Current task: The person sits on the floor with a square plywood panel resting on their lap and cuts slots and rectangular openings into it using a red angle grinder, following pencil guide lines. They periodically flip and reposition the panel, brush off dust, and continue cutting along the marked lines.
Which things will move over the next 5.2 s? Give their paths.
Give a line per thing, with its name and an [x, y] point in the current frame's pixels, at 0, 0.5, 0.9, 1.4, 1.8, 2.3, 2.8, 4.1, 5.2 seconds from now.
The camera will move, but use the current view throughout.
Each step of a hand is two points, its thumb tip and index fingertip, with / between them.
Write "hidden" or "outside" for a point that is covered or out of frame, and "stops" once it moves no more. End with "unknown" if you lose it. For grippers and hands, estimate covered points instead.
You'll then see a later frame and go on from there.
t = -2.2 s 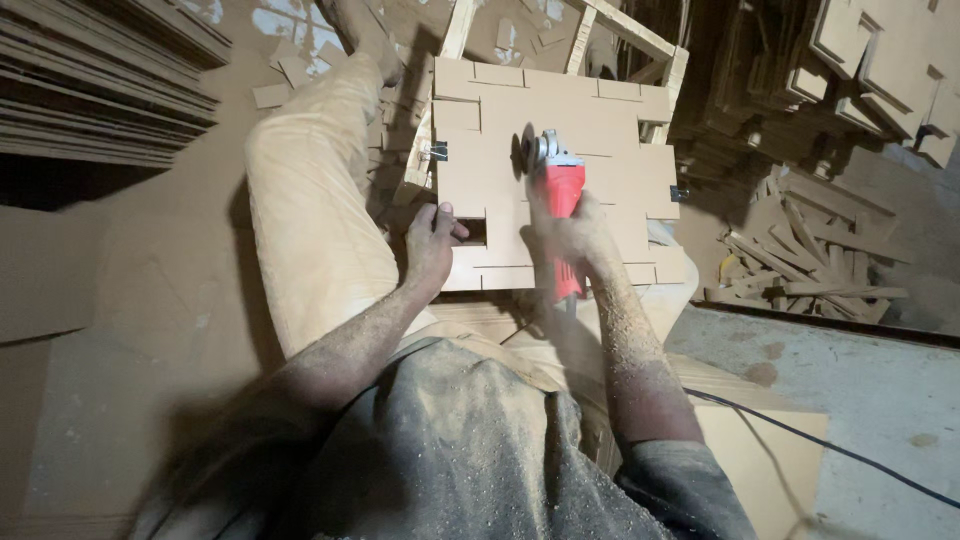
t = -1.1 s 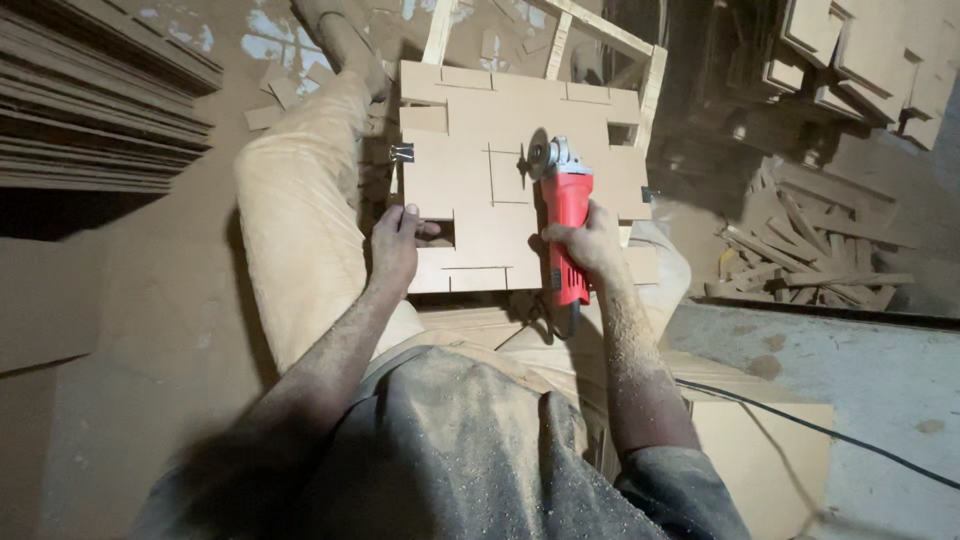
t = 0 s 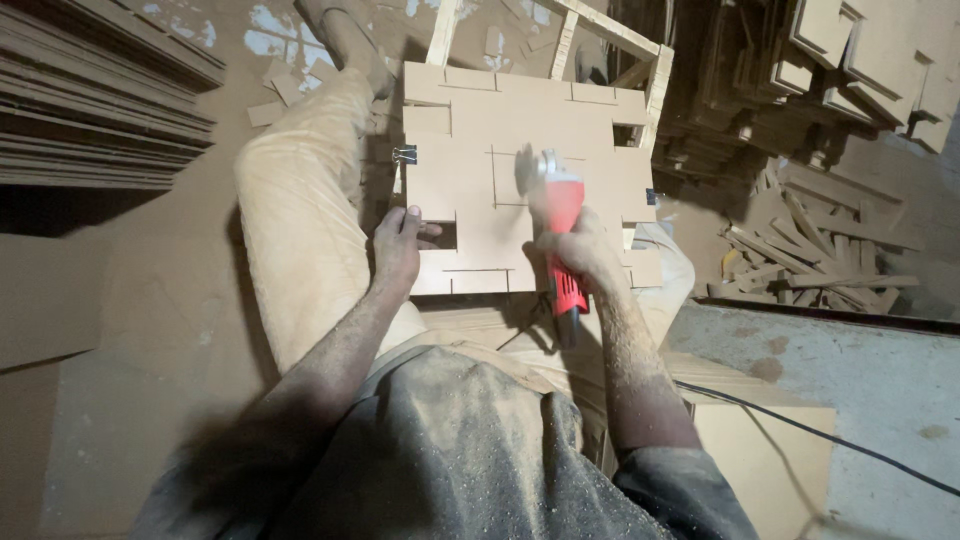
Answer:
red angle grinder: [561, 228] [590, 238] [587, 225] [586, 227] [588, 252] [621, 235] [620, 232] [631, 277] [746, 520]
left hand: [413, 207]/[423, 221] [397, 204]/[395, 178] [395, 202]/[395, 176] [396, 204]/[394, 178] [397, 207]/[389, 175] [397, 206]/[389, 179] [401, 210]/[391, 180] [581, 372]/[610, 328] [535, 284]/[531, 268]
right hand: [539, 243]/[542, 220] [568, 254]/[579, 225] [569, 242]/[576, 218] [566, 238]/[568, 217] [568, 268]/[569, 235] [601, 253]/[609, 229] [606, 246]/[620, 222] [617, 286]/[627, 264] [763, 524]/[769, 500]

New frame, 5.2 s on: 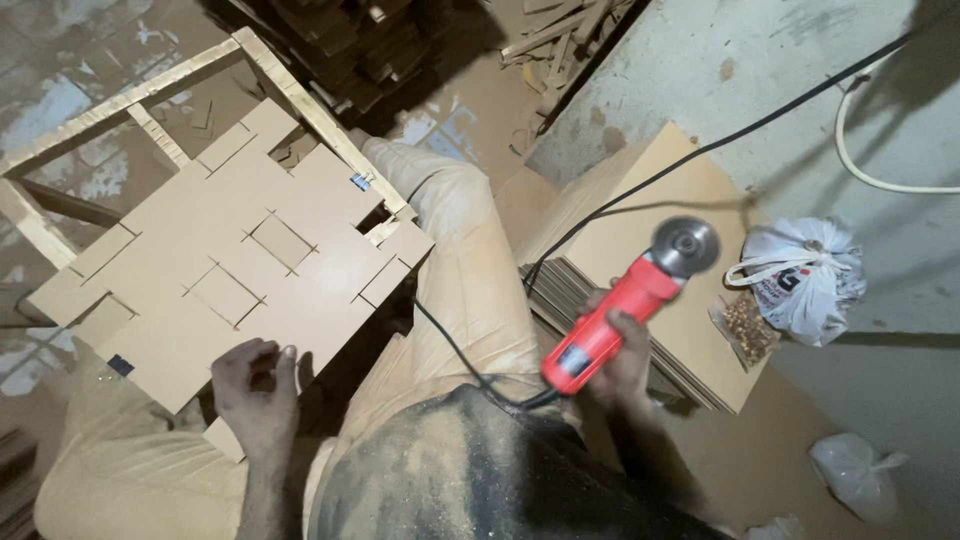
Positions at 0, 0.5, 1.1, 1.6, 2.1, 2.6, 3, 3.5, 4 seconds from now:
red angle grinder: [627, 307] [666, 234] [655, 235] [656, 226] stops
notched plywood panel with cutouts: [245, 262] [261, 261] [261, 256] [233, 270] [227, 266] [234, 267] [209, 275] outside outside
black binder clip: [120, 364] [120, 364] [120, 364] [120, 364] [81, 374] hidden hidden hidden hidden
black binder clip: [362, 181] [362, 181] [362, 181] [339, 187] [357, 187] hidden hidden hidden hidden
left hand: [289, 355]/[271, 349] [181, 380]/[122, 395] [149, 365]/[146, 362] [96, 391]/[100, 388] [34, 389]/[27, 374] [266, 380]/[279, 399] [267, 389]/[288, 395] [275, 372]/[287, 386] [283, 381]/[294, 384]
right hand: [612, 317]/[615, 285] [628, 238]/[622, 242] [571, 230]/[598, 209] [313, 187]/[319, 175] [328, 164]/[328, 174] [300, 200]/[308, 202] [305, 206]/[303, 205] outside [333, 3]/[331, 11]

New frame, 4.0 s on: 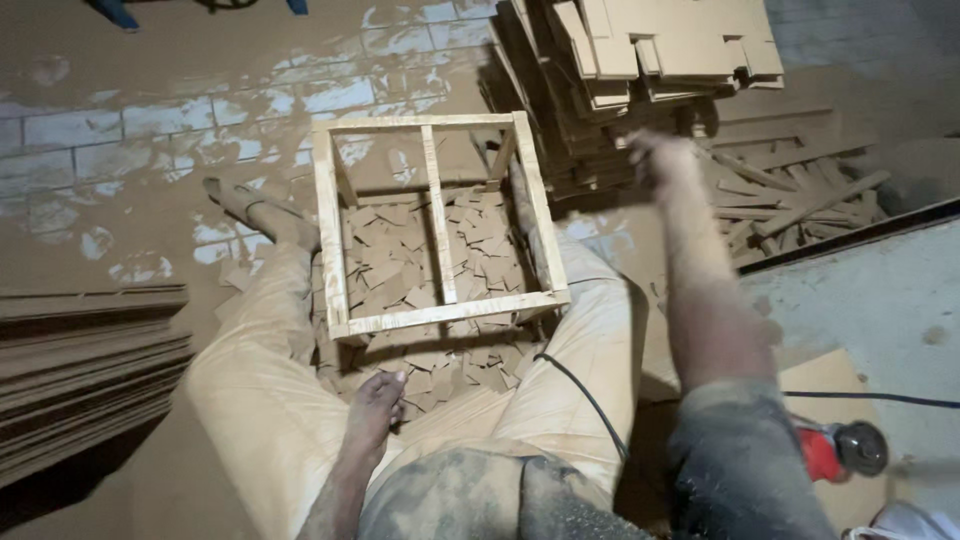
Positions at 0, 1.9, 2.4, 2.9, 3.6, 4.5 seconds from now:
plywood panel with edge slits: hidden outside outside outside outside [190, 385]
left hand: [402, 376]/[406, 384] outside outside outside outside outside

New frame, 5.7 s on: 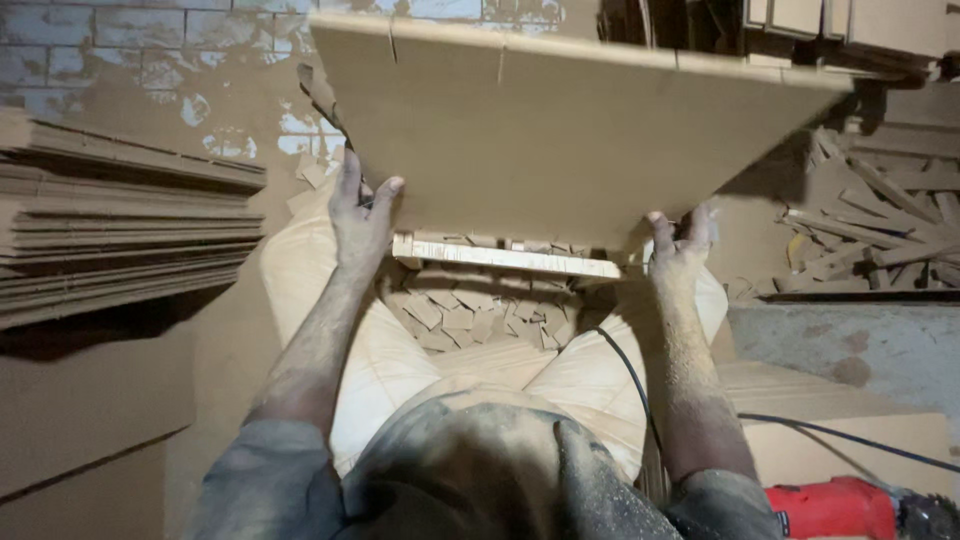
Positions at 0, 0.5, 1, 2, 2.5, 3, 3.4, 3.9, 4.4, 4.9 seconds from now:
plywood panel with edge slits: [540, 138] [492, 183] [490, 180] stops
black binder clip: hidden hidden hidden hidden [519, 295] [578, 252] [621, 206] [616, 204] stops
left hand: [397, 183]/[363, 142] [396, 191]/[384, 159] [380, 286]/[365, 249] [374, 279]/[359, 265] [531, 316]/[529, 294] [527, 300]/[516, 241] [502, 292]/[494, 224] [500, 293]/[495, 226] [500, 297]/[494, 228] [504, 265]/[507, 231]
right hand: [657, 214]/[683, 194] [594, 217]/[614, 191] [600, 294]/[620, 268] [610, 294]/[625, 273] [535, 293]/[529, 282] [595, 235]/[579, 245] [631, 184]/[632, 193] [626, 185]/[631, 194] [614, 185]/[619, 196] [581, 220]/[582, 207]

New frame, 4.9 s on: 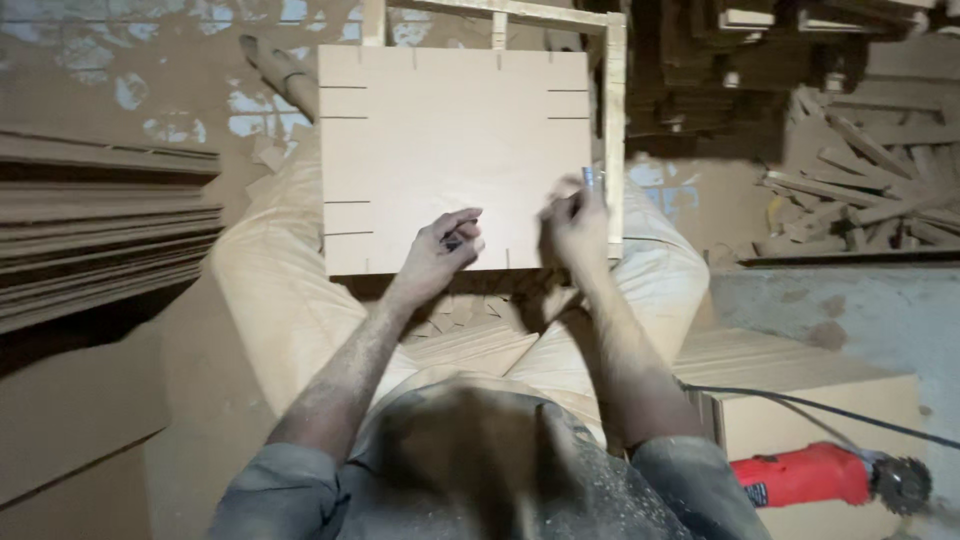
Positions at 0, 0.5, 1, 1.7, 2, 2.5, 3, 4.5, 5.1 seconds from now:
red angle grinder: [819, 477] [819, 477] [819, 477] [819, 477] [819, 477] [819, 477] [819, 477] [806, 529] [658, 327]
plywood panel with edge slits: [456, 158] [456, 158] [456, 158] [460, 151] [461, 151] [459, 154] [458, 179] [463, 173] [463, 173]
black binder clip: [458, 237] [469, 234] [442, 230] [321, 139] [328, 139] [481, 41] stops
left hand: [478, 250]/[480, 212] [453, 239]/[461, 215] [418, 235]/[425, 227] [308, 115]/[306, 117] [320, 119]/[325, 120] [477, 296]/[455, 272] [382, 188]/[353, 162] [404, 304]/[382, 280] [580, 416]/[618, 356]
right hand: [556, 197]/[557, 182] [463, 248]/[460, 230] [440, 244]/[440, 240] [445, 264]/[459, 214] [443, 263]/[455, 211] [476, 89]/[506, 3] [548, 204]/[580, 184] [741, 527]/[760, 499] [631, 345]/[639, 301]

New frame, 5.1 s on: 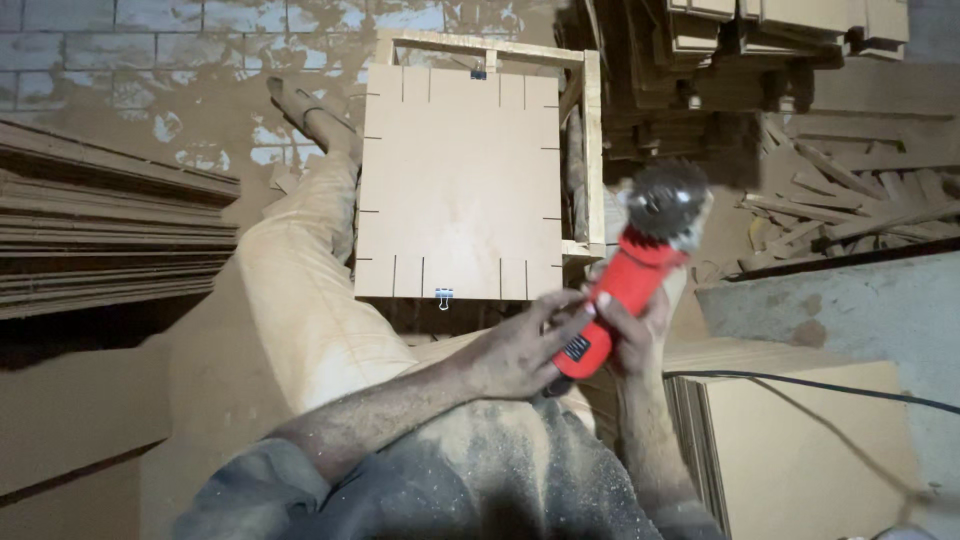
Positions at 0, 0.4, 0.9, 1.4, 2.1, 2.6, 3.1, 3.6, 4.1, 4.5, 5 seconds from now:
red angle grinder: [627, 280] [560, 224] [547, 207] [567, 157] [565, 139] [563, 140] [564, 147] [576, 199] [574, 242] stops
plywood panel with edge slits: [459, 180] [459, 180] [459, 180] [458, 174] [458, 174] [458, 173] [458, 173] [455, 155] stops
left hand: [563, 372]/[594, 311] [540, 327]/[549, 263] [533, 307]/[541, 245] [484, 300]/[500, 229] [487, 298]/[497, 232] [487, 299]/[498, 232] [486, 298]/[498, 232] [487, 283]/[497, 215] stops
right hand: [605, 299]/[612, 264] [537, 241]/[549, 222] [533, 228]/[542, 203] [551, 175]/[561, 157] [550, 158]/[560, 139] [551, 165]/[565, 147] [551, 167]/[555, 156] [564, 226]/[575, 201] [564, 264]/[582, 240] [562, 263]/[580, 241] [559, 258]/[571, 240]

